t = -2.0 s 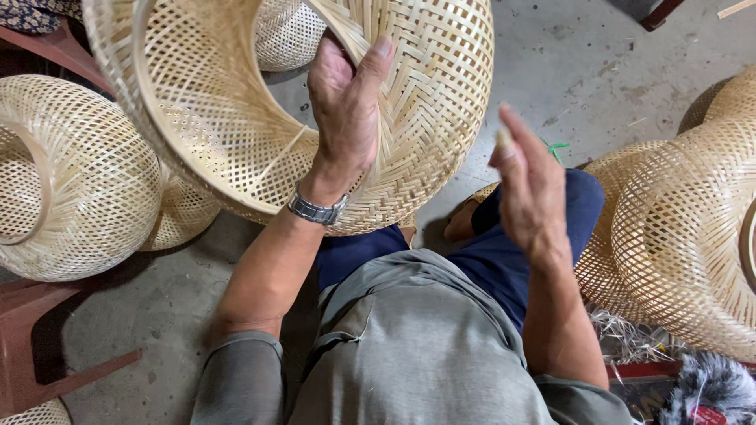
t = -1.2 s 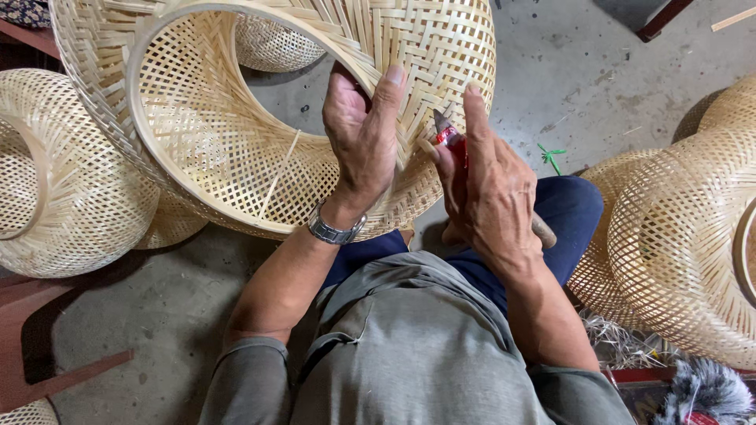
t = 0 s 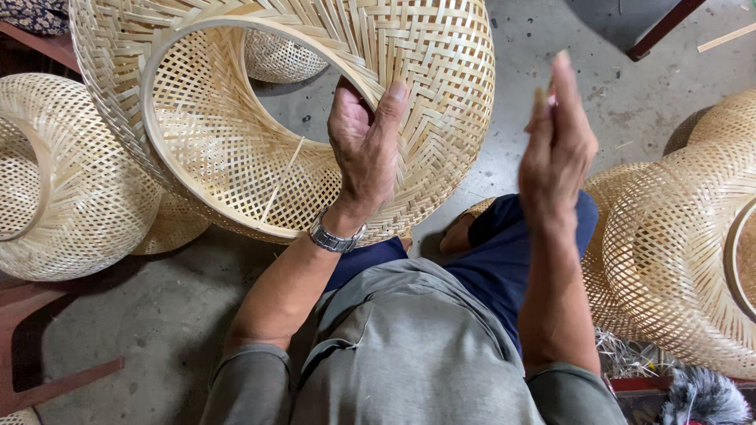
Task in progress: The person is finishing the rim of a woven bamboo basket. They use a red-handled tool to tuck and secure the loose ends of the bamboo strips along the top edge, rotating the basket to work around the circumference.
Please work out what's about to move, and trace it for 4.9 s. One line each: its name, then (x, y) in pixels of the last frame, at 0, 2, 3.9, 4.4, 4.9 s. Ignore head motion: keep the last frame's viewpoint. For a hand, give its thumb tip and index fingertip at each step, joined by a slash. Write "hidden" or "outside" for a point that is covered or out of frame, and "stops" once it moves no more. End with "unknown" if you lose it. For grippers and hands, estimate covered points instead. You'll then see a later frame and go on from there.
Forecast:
large woven bamboo basket: (281, 92) (280, 89) hidden hidden (252, 85)
knife with red-wrapped grip: hidden (489, 179) (487, 175) (471, 171) (454, 166)
left hand: (397, 92)/(389, 83) outside/(320, 5) unknown
right hand: (533, 99)/(560, 55) (451, 143)/(469, 125) (429, 150)/(441, 98) (465, 131)/(476, 94) (433, 163)/(467, 108)

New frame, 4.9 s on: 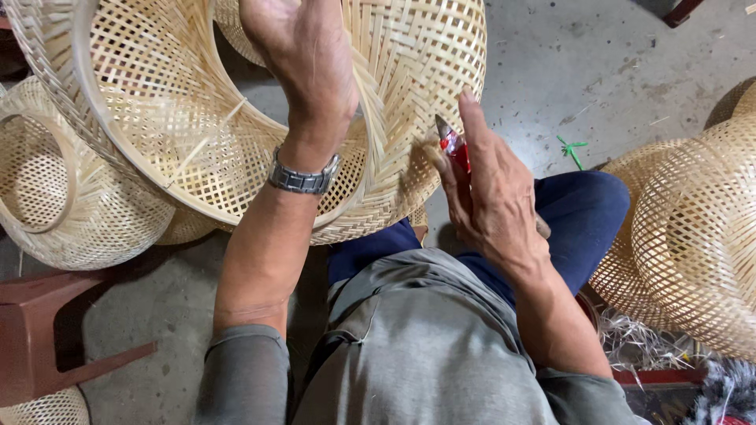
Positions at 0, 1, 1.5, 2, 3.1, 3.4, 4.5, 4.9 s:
large woven bamboo basket: (250, 83) (269, 84) (271, 90) (271, 84) (368, 52) (326, 27) (288, 81) (286, 81)
knife with red-wrapped grip: (463, 159) (519, 141) (480, 162) (489, 166) (572, 137) (559, 160) (486, 156) (478, 167)
left hand: outside (382, 55)/(362, 26) (394, 70)/(376, 43) (358, 69)/(346, 22) outside outside (360, 27)/outside (370, 43)/outside
right hand: (441, 157)/(476, 97) (446, 150)/(520, 64) (425, 145)/(449, 110) (429, 150)/(451, 118) (502, 146)/(595, 56) (501, 135)/(551, 91) (431, 136)/(446, 113) (423, 149)/(440, 126)

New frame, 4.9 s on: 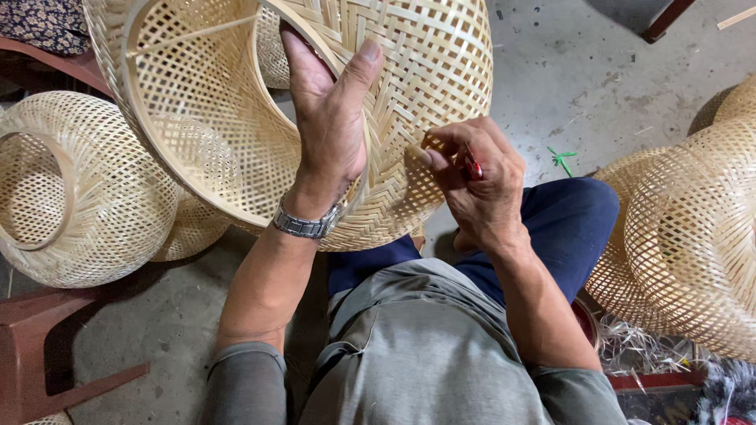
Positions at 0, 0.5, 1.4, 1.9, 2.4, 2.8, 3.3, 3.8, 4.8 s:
large woven bamboo basket: (289, 92) (277, 83) (291, 89) (296, 94) (292, 96) (302, 100) (328, 100) (322, 104) (324, 105)
knife with red-wrapped grip: (474, 170) (496, 135) (510, 155) (513, 156) (534, 161) (551, 184) (508, 168) (525, 178) (514, 182)
left hand: (369, 56)/outside (363, 88)/(319, 28) (409, 143)/(371, 77) (409, 139)/(391, 105) (410, 139)/(390, 99) (411, 131)/(389, 78) (418, 138)/(409, 85) (428, 140)/(419, 95) (428, 141)/(422, 95)
right hand: (421, 154)/(437, 132) (436, 146)/(494, 57) (450, 161)/(502, 78) (452, 160)/(507, 79) (507, 143)/(532, 106) (553, 147)/(531, 138) (498, 179)/(510, 135) (468, 177)/(471, 122) (460, 179)/(458, 127)

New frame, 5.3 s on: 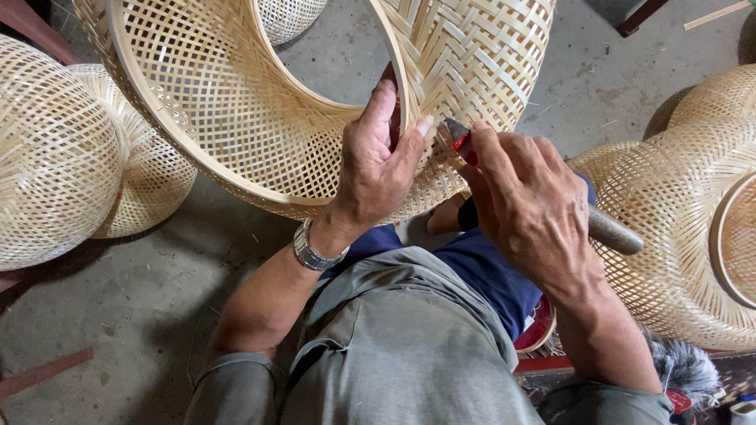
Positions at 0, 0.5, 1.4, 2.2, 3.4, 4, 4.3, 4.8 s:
large woven bamboo basket: (314, 68) (318, 65) (315, 64) (320, 65) (336, 68) (351, 67) (343, 70) (342, 70)
knife with red-wrapped grip: (532, 181) (543, 181) (535, 169) (494, 135) (561, 161) (574, 140) (537, 136) (536, 138)
left hand: (426, 120)/(415, 61) (426, 120)/(415, 64) (412, 109)/(409, 66) (408, 131)/(403, 59) (414, 132)/(404, 62) (433, 124)/(425, 62) (416, 122)/(416, 48) (419, 132)/(411, 57)
right hand: (465, 171)/(477, 123) (473, 169)/(477, 122) (483, 151)/(486, 125) (480, 146)/(485, 118) (487, 162)/(465, 116) (528, 135)/(572, 85) (490, 134)/(545, 55) (494, 134)/(545, 61)

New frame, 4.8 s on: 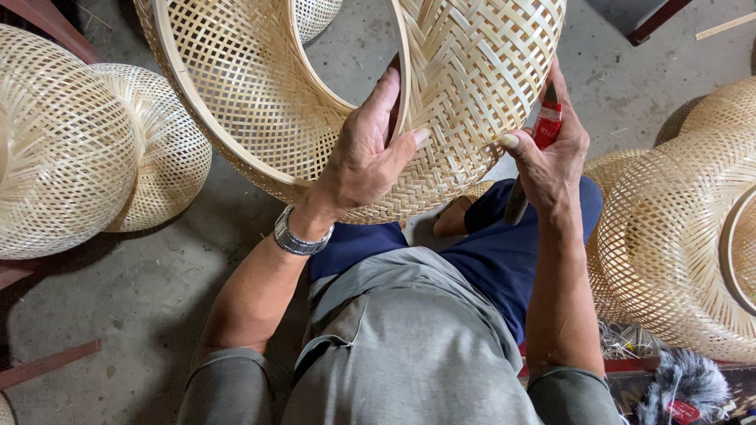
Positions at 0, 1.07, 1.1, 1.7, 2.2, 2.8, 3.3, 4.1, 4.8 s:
large woven bamboo basket: (350, 71) (347, 62) (347, 62) (335, 52) (263, 39) (276, 44) (271, 48) (271, 50) (308, 32)
knife with red-wrapped grip: (541, 139) (545, 154) (545, 155) (528, 172) (491, 101) (479, 141) (479, 159) (481, 164) (494, 162)
left hand: (424, 132)/(418, 58) (447, 78)/(421, 46) (448, 78)/(423, 39) outside outside (409, 38)/(380, 31) (402, 104)/(385, 86) (391, 105)/(373, 102) outside
right hand: (499, 135)/(551, 63) (493, 173)/(555, 73) (493, 174)/(555, 74) (475, 180)/(522, 96) (427, 111)/(528, 27) (412, 137)/(510, 61) (412, 156)/(506, 79) (413, 164)/(508, 88) (441, 151)/(513, 92)

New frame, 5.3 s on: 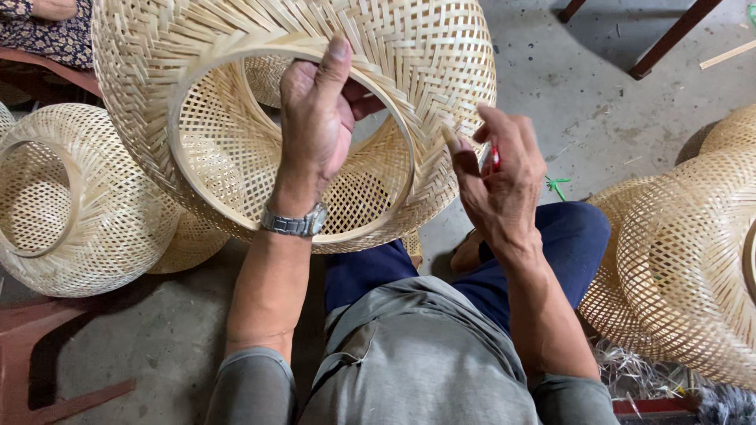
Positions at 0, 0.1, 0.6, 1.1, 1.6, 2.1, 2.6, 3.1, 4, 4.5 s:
large woven bamboo basket: (295, 100) (296, 101) (298, 98) (298, 95) (302, 96) (313, 97) (313, 96) (318, 94) stops
knife with red-wrapped grip: (494, 158) (474, 159) (431, 184) (440, 204) (439, 206) (450, 205) (448, 211) (473, 204) (513, 177) (548, 169)
left hand: (334, 46)/(371, 56) (339, 55)/(373, 66) (341, 67)/(370, 95) (334, 73)/(364, 90) (333, 80)/(363, 100) (399, 128)/(315, 85) (404, 133)/(318, 83) (418, 146)/(337, 92) (422, 148)/(344, 98) (435, 146)/(358, 92)
right hand: (447, 141)/(480, 103) (438, 146)/(468, 101) (408, 177)/(422, 113) (402, 193)/(427, 117) (400, 199)/(422, 123) (411, 197)/(429, 127) (409, 208)/(425, 132) (438, 197)/(456, 112) (497, 173)/(522, 109) (475, 151)/(499, 88)

